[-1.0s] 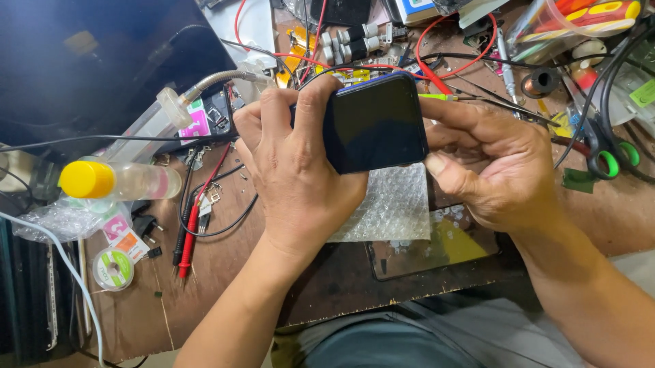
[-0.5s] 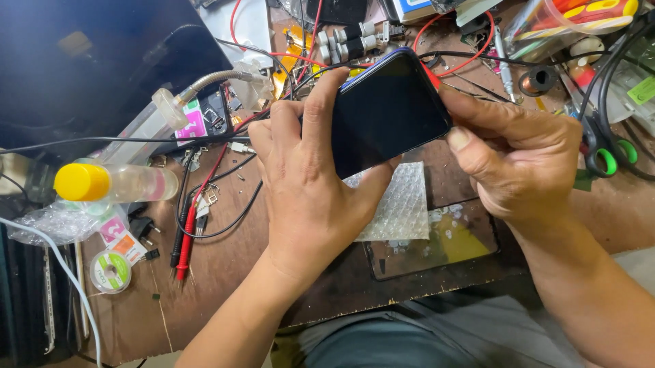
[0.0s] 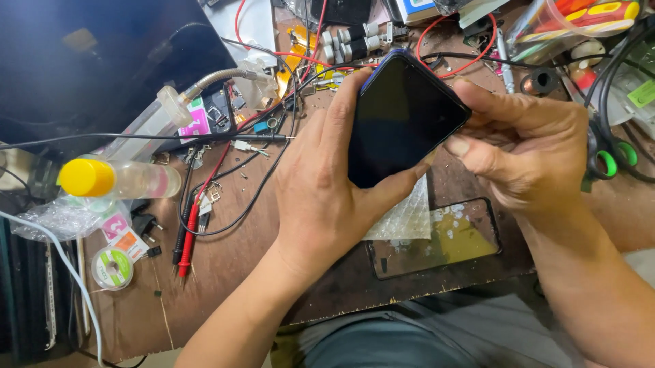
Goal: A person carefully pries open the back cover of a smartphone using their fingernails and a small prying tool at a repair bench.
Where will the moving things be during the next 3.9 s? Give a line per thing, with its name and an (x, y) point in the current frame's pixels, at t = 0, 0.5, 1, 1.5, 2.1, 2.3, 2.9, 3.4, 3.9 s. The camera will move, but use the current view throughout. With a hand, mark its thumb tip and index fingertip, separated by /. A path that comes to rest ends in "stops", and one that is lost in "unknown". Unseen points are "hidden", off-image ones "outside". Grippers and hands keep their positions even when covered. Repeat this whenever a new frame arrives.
black smartphone with blue frame: (394, 123) (400, 127) (399, 127) (384, 124) (332, 109) (331, 110) (325, 105) (323, 107) (331, 108)
left hand: (422, 160)/(361, 70) (425, 168)/(364, 83) (374, 139)/(356, 91) (353, 127)/(334, 82) (307, 100)/(314, 79) (333, 104)/(337, 77) (372, 112)/(333, 103) (378, 114)/(322, 81) (392, 123)/(300, 67)
right hand: (457, 146)/(471, 88) (461, 124)/(466, 86) (439, 144)/(460, 79) (390, 187)/(415, 107) (383, 205)/(381, 143) (367, 212)/(372, 151) (387, 190)/(380, 151) (386, 190)/(380, 150) (397, 186)/(387, 147)

